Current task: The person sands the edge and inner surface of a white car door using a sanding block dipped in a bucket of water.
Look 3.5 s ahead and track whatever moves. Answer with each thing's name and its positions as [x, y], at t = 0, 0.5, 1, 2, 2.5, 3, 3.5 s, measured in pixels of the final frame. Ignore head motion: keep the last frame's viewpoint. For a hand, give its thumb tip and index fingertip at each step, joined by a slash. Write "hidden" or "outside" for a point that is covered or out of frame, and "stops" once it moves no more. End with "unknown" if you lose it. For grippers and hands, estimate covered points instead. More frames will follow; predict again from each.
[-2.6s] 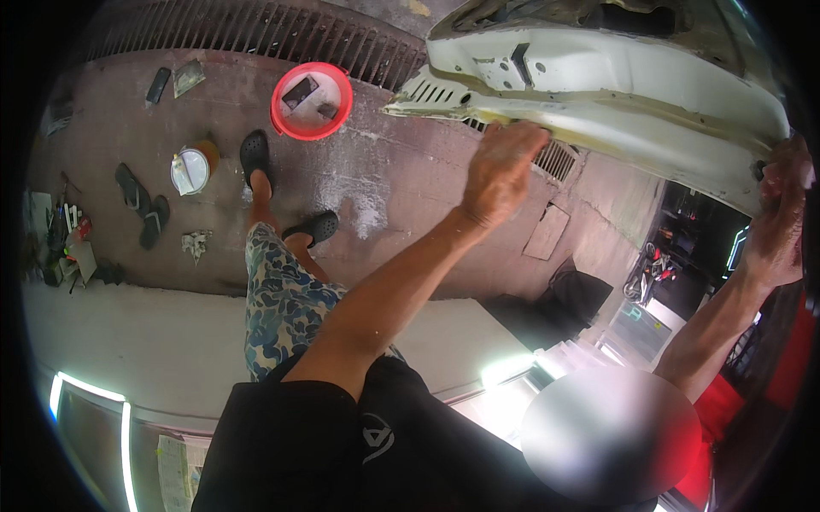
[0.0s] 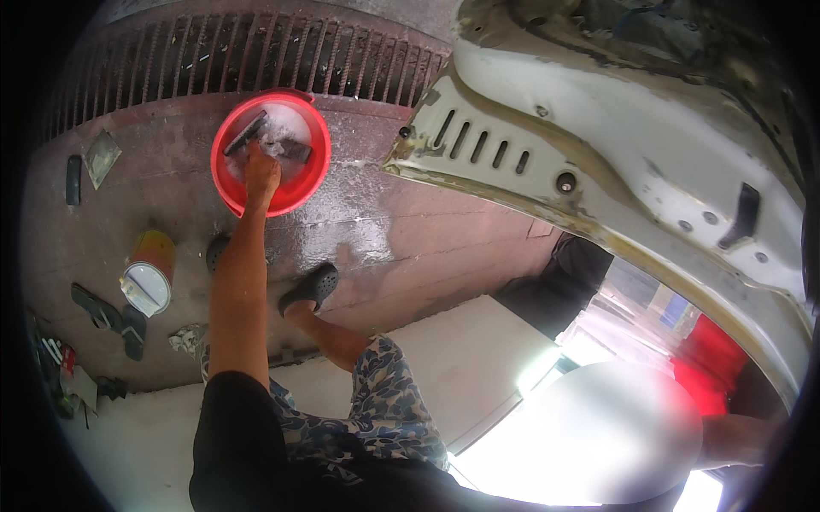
small black sanding block: hidden [657, 282] [721, 293] [724, 271] [665, 264] [595, 213] [663, 255]
left hand: [270, 156]/[260, 144] [633, 285]/[661, 272] [709, 299]/[732, 283] [694, 286]/[721, 278] [648, 275]/[676, 268] [566, 217]/[601, 207] [640, 264]/[673, 259]

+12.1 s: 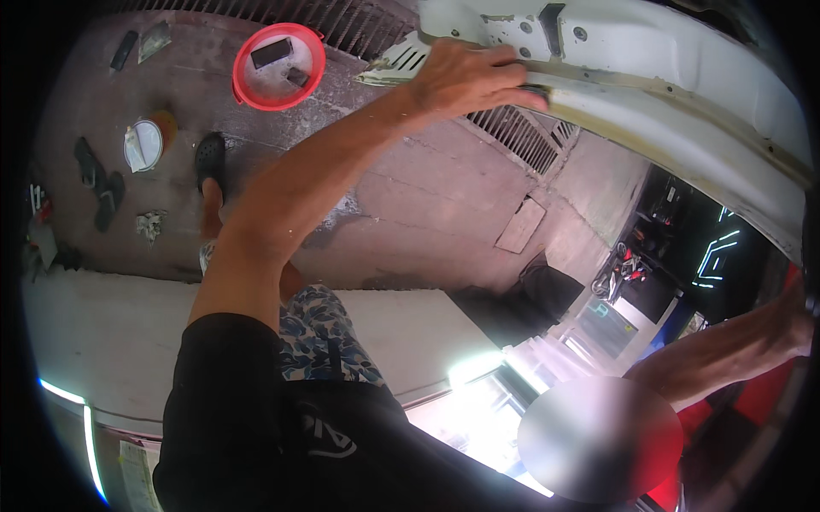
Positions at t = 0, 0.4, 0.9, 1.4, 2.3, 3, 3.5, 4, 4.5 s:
small black sanding block: [534, 93] [604, 108] [464, 74] [308, 135] [280, 95] [288, 75] [265, 71] [323, 64] [552, 126]
left hand: [522, 103]/[491, 72] [577, 126]/[537, 90] [476, 90]/[435, 81] [317, 144]/[303, 153] [283, 103]/[282, 101] [291, 76]/[290, 71] [265, 72]/[262, 72] [325, 63]/[332, 59] [537, 145]/[554, 119]

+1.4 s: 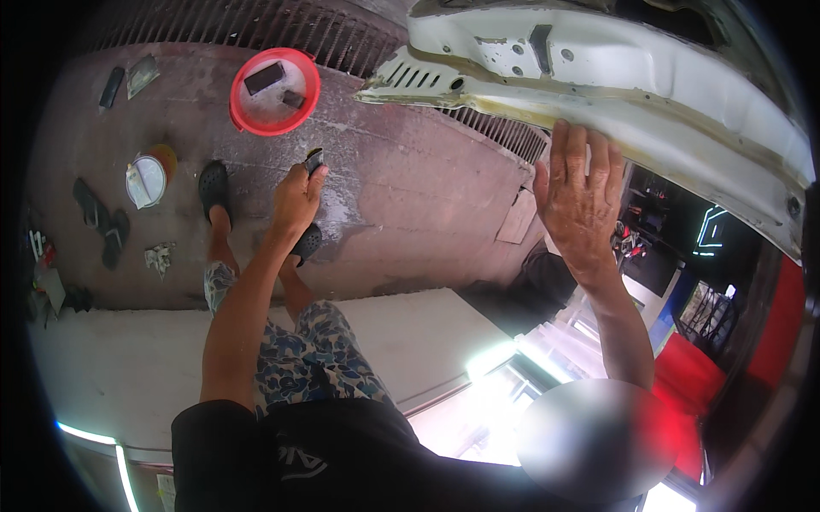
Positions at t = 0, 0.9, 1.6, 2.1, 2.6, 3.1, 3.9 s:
small black sanding block: [313, 161] [275, 124] [276, 101] [254, 100] [318, 92] [539, 135] [521, 126]
left hand: [324, 169]/[310, 179] [280, 131]/[279, 130] [280, 103]/[277, 97] [254, 102]/[251, 101] [320, 91]/[325, 86] [527, 152]/[540, 129] [502, 135]/[532, 112]
right hand: [547, 166]/[562, 123] [279, 124]/[277, 122] [277, 92]/[284, 97] [284, 78]/[277, 80] [362, 67]/[360, 96] [623, 200]/[609, 156] [670, 194]/[666, 171]

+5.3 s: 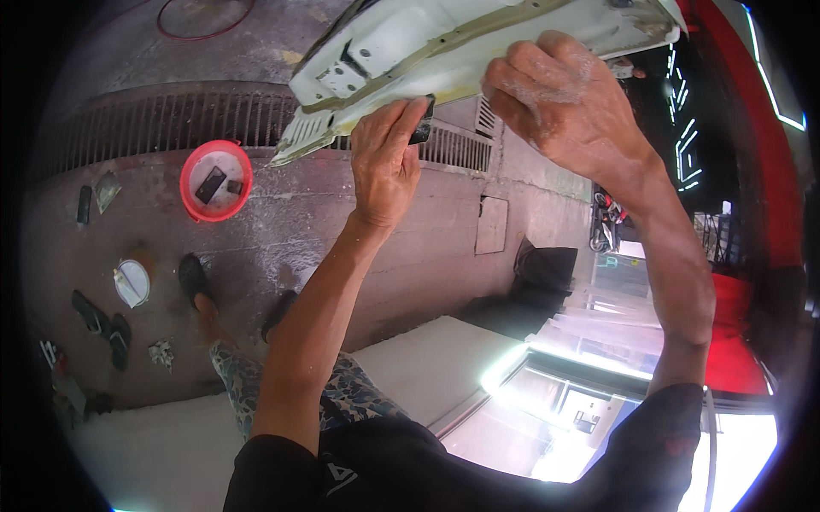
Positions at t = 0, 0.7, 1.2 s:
small black sanding block: [422, 120] [394, 127] [387, 130]
left hand: [410, 139]/[428, 102] [393, 152]/[399, 118] [390, 153]/[391, 117]
right hand: [507, 102]/[499, 78] [525, 105]/[511, 93] [527, 106]/[508, 87]

